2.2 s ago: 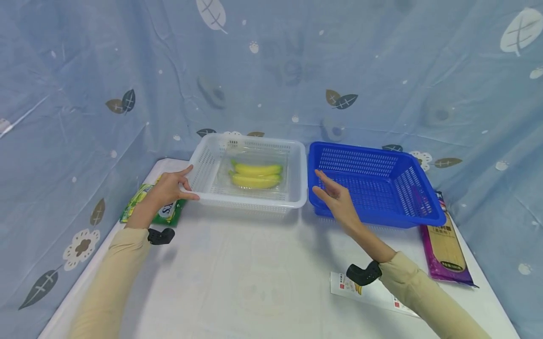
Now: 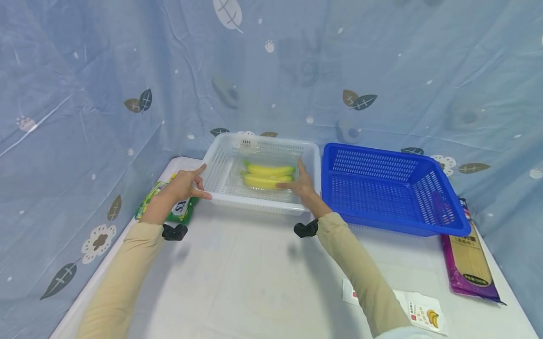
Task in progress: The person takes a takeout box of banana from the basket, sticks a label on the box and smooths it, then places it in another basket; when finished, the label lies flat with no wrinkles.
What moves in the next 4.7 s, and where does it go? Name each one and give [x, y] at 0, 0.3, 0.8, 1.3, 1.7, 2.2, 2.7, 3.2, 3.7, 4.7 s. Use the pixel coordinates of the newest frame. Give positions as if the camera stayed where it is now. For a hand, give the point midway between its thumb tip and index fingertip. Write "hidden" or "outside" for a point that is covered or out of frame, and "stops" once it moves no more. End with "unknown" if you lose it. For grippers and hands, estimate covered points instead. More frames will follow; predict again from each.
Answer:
clear plastic takeout box of bananas: [268, 175] [267, 175] [265, 173] [262, 174] [266, 172] [269, 172] [271, 171] [276, 172] [281, 185] [281, 232]
right hand: [290, 171] [286, 172] [283, 173] [282, 179] [283, 181] [287, 182] [291, 184] [301, 188] [312, 207] [319, 260]

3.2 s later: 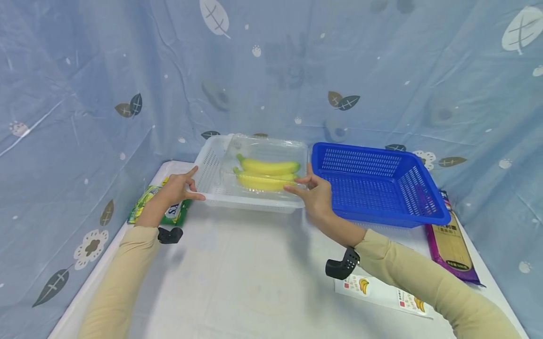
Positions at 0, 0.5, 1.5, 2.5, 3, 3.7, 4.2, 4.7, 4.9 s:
clear plastic takeout box of bananas: [266, 170] [271, 181] [273, 226] [268, 247] [263, 250] [256, 250] stops
left hand: [197, 199] [198, 199] [198, 199] [197, 199] [197, 199] [197, 199] [199, 199] [212, 195] [229, 213]
right hand: [291, 185] [302, 202] [310, 252] [295, 278] [290, 282] [281, 279] [295, 268] [318, 260] [329, 262]

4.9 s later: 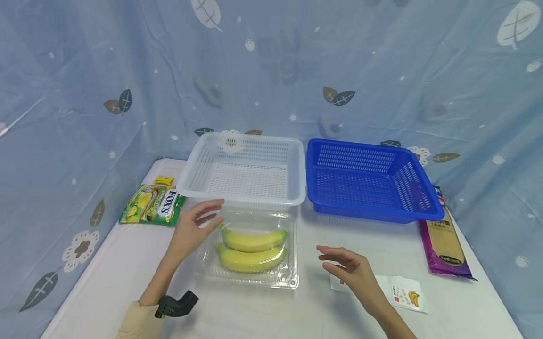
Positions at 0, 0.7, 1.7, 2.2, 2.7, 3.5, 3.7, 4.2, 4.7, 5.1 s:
white banana label sticker: [352, 280] [352, 280] [352, 280] [352, 280] [356, 279] [368, 280] [379, 277] [385, 261] [382, 258] [371, 256]
left hand: [223, 211] [306, 262] [345, 279] [344, 278] [343, 278] [342, 279] [344, 280] [346, 306] [272, 290] [226, 265]
right hand: [324, 260] [361, 273] [370, 280] [366, 282] [364, 282] [376, 283] [392, 283] [394, 269] [388, 263] [380, 261]

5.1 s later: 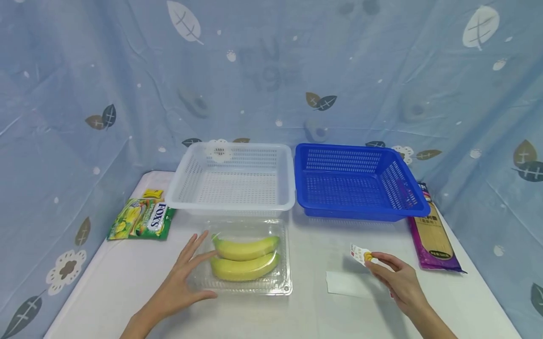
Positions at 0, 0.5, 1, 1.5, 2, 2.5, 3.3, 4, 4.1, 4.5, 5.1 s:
white banana label sticker: [361, 255] [342, 258] [318, 255] [302, 252] [279, 249] [260, 246] [247, 247] stops
right hand: [371, 260] [350, 262] [328, 259] [310, 255] [288, 252] [270, 248] [251, 245] [248, 244] [247, 245] [247, 246] [244, 235]

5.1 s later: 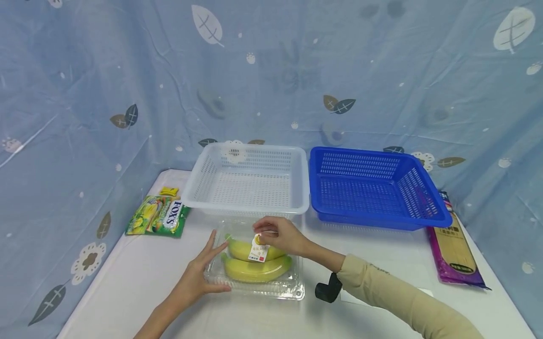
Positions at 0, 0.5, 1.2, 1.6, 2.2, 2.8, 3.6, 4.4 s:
clear plastic takeout box of bananas: [257, 260] [257, 260] [257, 260] [257, 260] [257, 260] [256, 257] [275, 254] [281, 198]
white banana label sticker: [260, 248] [259, 248] [259, 248] [259, 248] [259, 248] [260, 246] [281, 239] [284, 182]
left hand: [229, 268] [230, 268] [229, 268] [229, 268] [229, 268] [227, 279] [236, 277] [241, 216]
right hand: [257, 237] [256, 246] [267, 259] [327, 239] [384, 224] [431, 224] [435, 226] [436, 227]

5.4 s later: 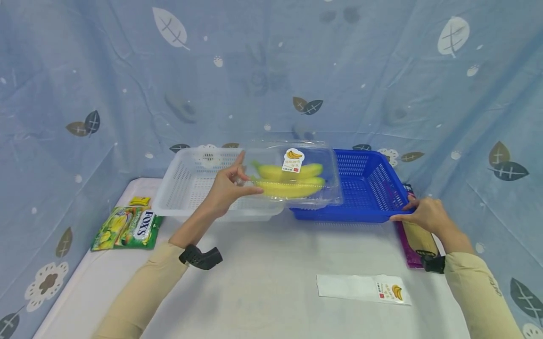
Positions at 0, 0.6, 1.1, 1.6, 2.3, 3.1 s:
clear plastic takeout box of bananas: [290, 176] [318, 173] [337, 170] [341, 168] [338, 181] [335, 188]
white banana label sticker: [294, 160] [322, 158] [344, 157] [348, 156] [343, 169] [342, 178]
left hand: [254, 186] [288, 181] [312, 177] [322, 177] [325, 185] [323, 193]

